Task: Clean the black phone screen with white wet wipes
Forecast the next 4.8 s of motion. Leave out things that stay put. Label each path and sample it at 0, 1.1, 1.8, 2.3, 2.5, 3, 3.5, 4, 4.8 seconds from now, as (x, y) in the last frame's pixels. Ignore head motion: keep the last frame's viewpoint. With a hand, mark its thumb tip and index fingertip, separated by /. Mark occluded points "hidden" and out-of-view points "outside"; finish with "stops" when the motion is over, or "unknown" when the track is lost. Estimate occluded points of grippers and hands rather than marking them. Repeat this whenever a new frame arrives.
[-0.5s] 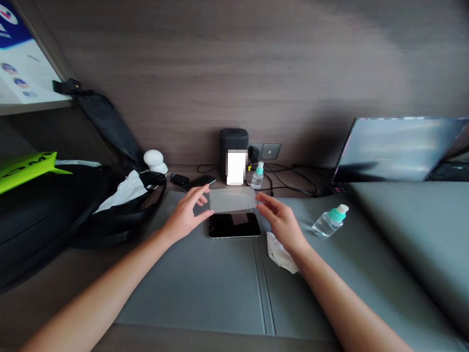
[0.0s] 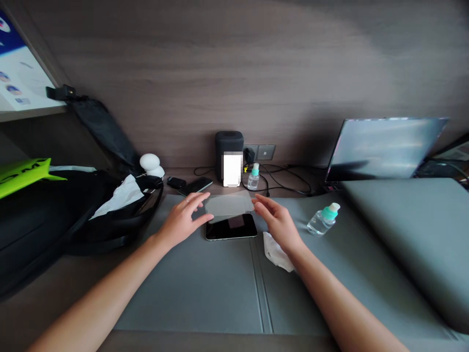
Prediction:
clear glass screen protector: (229, 204) (227, 207) (232, 218) (230, 223) (227, 218) (229, 225) stops
left hand: (211, 214)/(211, 195) (210, 226)/(215, 205) (202, 209)/(222, 218) (204, 209)/(223, 220) (203, 203)/(215, 207) (212, 240)/(216, 212) (213, 240)/(214, 217) stops
right hand: (255, 204)/(252, 195) (247, 216)/(243, 199) (247, 227)/(247, 195) (245, 233)/(241, 202) (247, 233)/(244, 201) (247, 238)/(243, 211) (248, 237)/(244, 209) stops

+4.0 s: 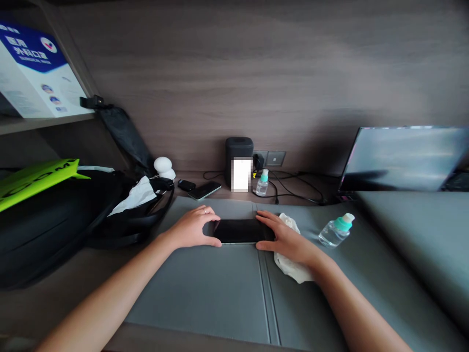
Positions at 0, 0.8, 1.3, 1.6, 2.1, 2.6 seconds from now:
right hand: (256, 244)/(253, 216) (257, 245)/(253, 219) (257, 245)/(253, 221) (256, 245)/(253, 222) (257, 237)/(252, 222) (256, 234)/(252, 222)

